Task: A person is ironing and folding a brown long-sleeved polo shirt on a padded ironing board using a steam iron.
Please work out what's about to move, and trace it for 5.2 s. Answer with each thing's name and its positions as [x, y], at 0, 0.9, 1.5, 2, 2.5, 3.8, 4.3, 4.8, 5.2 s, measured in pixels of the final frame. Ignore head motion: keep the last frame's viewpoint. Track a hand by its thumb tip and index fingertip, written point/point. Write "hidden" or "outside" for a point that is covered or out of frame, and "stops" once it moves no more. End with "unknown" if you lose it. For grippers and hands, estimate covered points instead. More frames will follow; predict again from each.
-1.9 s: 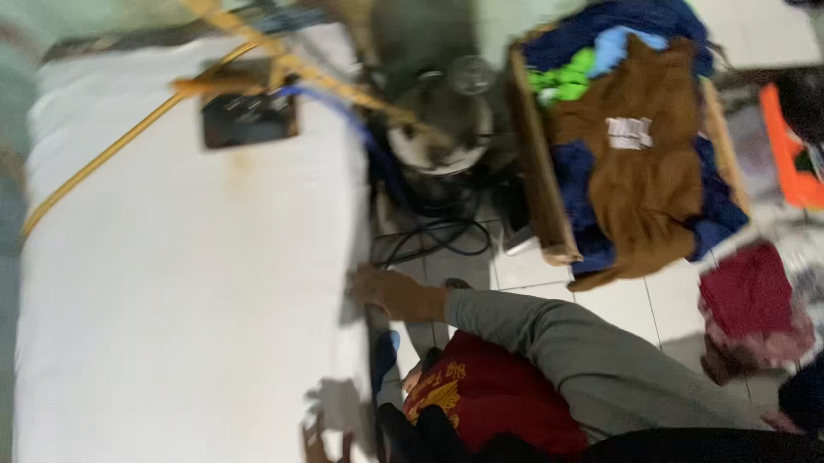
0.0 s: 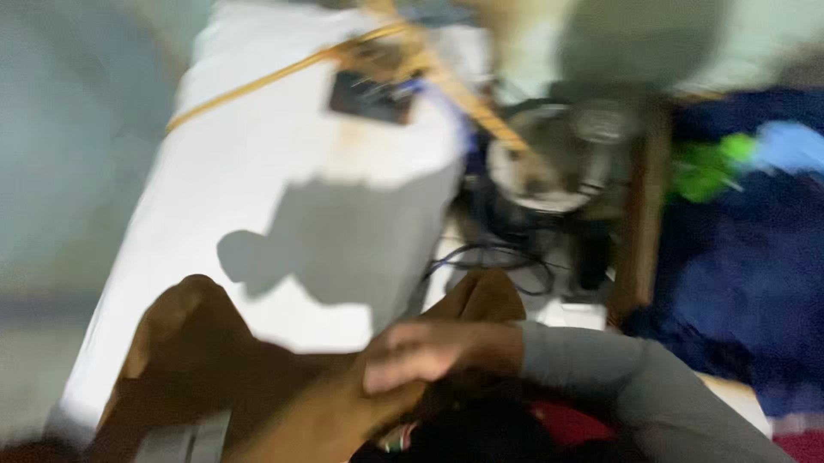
brown polo shirt with white lettering: [264, 392] [283, 343] [283, 346] [304, 334] [283, 340] [286, 338] [300, 329] [291, 338] [295, 345]
right hand: [371, 378]/[368, 390] [284, 302]/[269, 286] [301, 227]/[289, 227] [288, 310]/[277, 306] [300, 340]/[306, 333] [261, 294]/[252, 296] [282, 382]/[279, 373] [272, 346]/[275, 345] [266, 288]/[264, 296]

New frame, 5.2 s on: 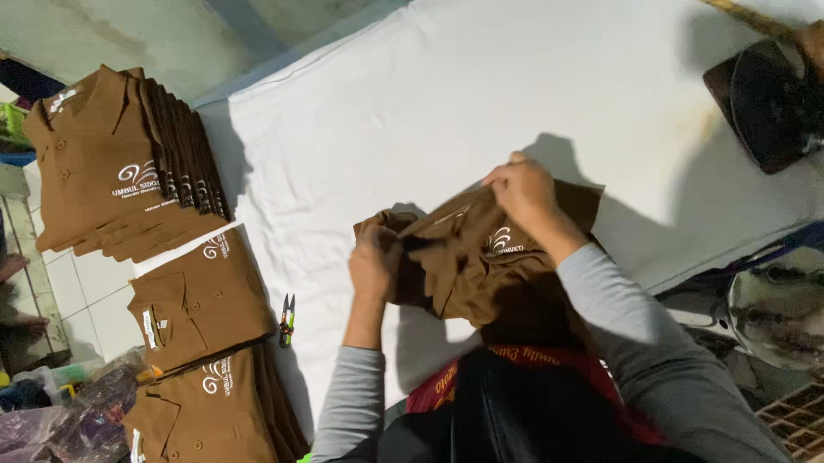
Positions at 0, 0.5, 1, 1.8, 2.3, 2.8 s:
brown polo shirt with white lettering: [489, 264] [490, 243] [498, 247] [552, 265] [547, 273] [561, 282]
left hand: [405, 248]/[393, 243] [390, 220]/[382, 212] [414, 252]/[396, 246] [425, 309]/[421, 292] [427, 300]/[417, 291] [432, 322]/[424, 300]
right hand: [495, 188]/[486, 193] [536, 154]/[527, 139] [555, 158]/[560, 155] [614, 247]/[606, 238] [609, 244]/[606, 236] [678, 226]/[679, 213]

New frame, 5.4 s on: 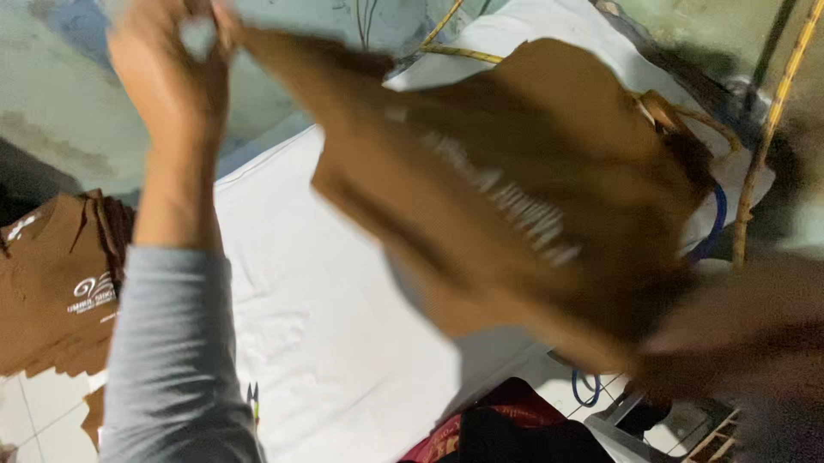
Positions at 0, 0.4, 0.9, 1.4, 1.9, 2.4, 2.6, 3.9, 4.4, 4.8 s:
brown polo shirt with white lettering: [515, 199] [461, 235] [436, 237] [431, 256] [431, 262] [449, 253] [452, 256] [420, 245] [423, 245] [416, 246]
right hand: [668, 373]/[631, 378] [384, 407]/[375, 405] [415, 310]/[413, 285] [609, 239]/[612, 235] [624, 254]/[637, 255] [633, 252]/[636, 239] [636, 247]/[640, 235] [473, 244]/[466, 221] stops

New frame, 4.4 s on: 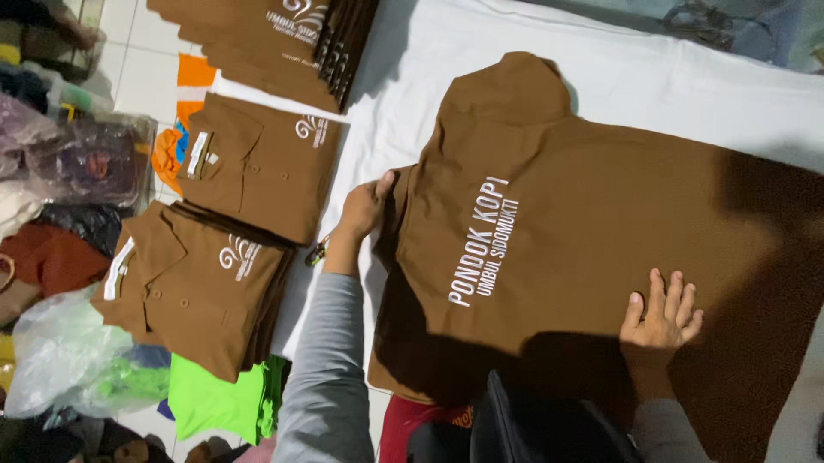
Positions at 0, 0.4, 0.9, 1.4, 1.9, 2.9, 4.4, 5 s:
brown polo shirt with white lettering: [605, 264] [597, 256] [592, 250] [593, 256] [599, 260] [576, 248] [583, 249] [613, 257]
left hand: [392, 183]/[389, 206] [389, 214]/[384, 218] [377, 253]/[379, 257] [378, 250]/[369, 248] [387, 174]/[375, 160] [447, 106]/[430, 116] [520, 143]/[495, 93] [530, 143]/[506, 97]
right hand: [637, 303]/[657, 280] [636, 305]/[656, 280] [637, 303]/[656, 280] [636, 303]/[654, 279] [636, 301]/[656, 278] [567, 29]/[571, 16] [528, 106]/[528, 105] outside

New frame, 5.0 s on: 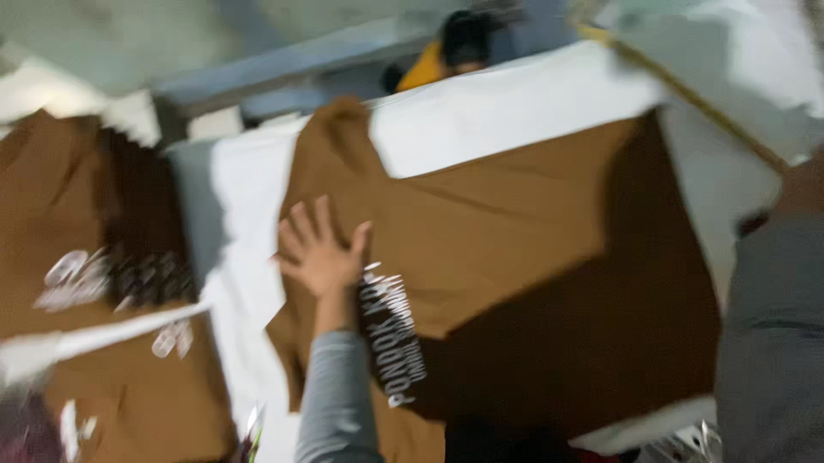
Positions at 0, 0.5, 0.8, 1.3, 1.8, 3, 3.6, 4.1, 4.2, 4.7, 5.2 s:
brown polo shirt with white lettering: [496, 283] [470, 290] [469, 285] [487, 286] [490, 283] [484, 295] [476, 287] [480, 272] [483, 279] [483, 286] [502, 301]
left hand: [364, 233]/[319, 207] [364, 233]/[318, 208] [360, 235]/[315, 211] [280, 237]/[265, 244] [404, 299]/[379, 274] [447, 459]/[409, 436] outside outside outside [312, 442]/[315, 444] [388, 396]/[344, 385]
right hand: [739, 114]/[746, 114] [631, 132]/[634, 116] [631, 114]/[632, 115] [623, 118]/[640, 113] [607, 212]/[616, 178] [710, 362]/[729, 349] [584, 383]/[580, 372] [701, 366]/[715, 393] [689, 365]/[694, 376] [434, 377]/[437, 374] [779, 425]/[784, 430]

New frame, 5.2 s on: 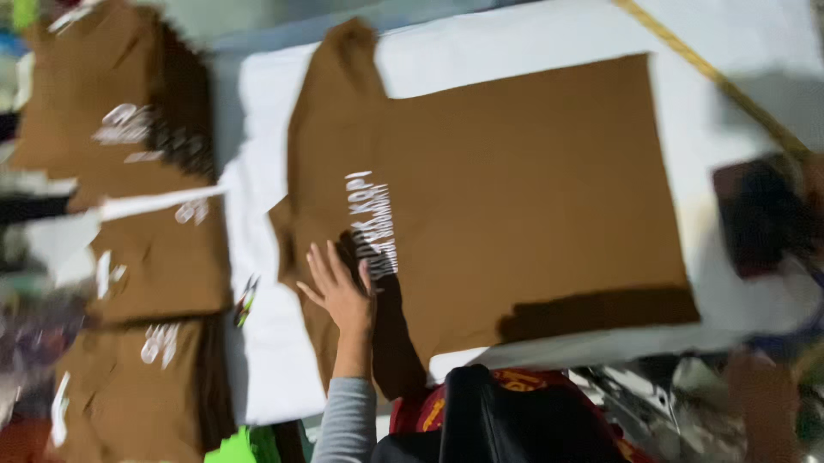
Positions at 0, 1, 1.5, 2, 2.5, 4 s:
brown polo shirt with white lettering: [476, 219] [459, 222] [459, 222] [466, 220] stops
steam iron with wooden handle: [779, 212] [665, 179] [591, 79] [530, 90] [300, 145] [430, 216]
left hand: [359, 270]/[323, 254] [441, 253]/[418, 221] [439, 250]/[416, 217] [277, 164]/[259, 166] [257, 170]/[252, 174] [285, 293]/[277, 299]
right hand: [732, 365]/[737, 370] [683, 192]/[697, 156] [613, 85]/[610, 81] [556, 92]/[553, 79] [315, 148]/[311, 143] [450, 218]/[450, 210]

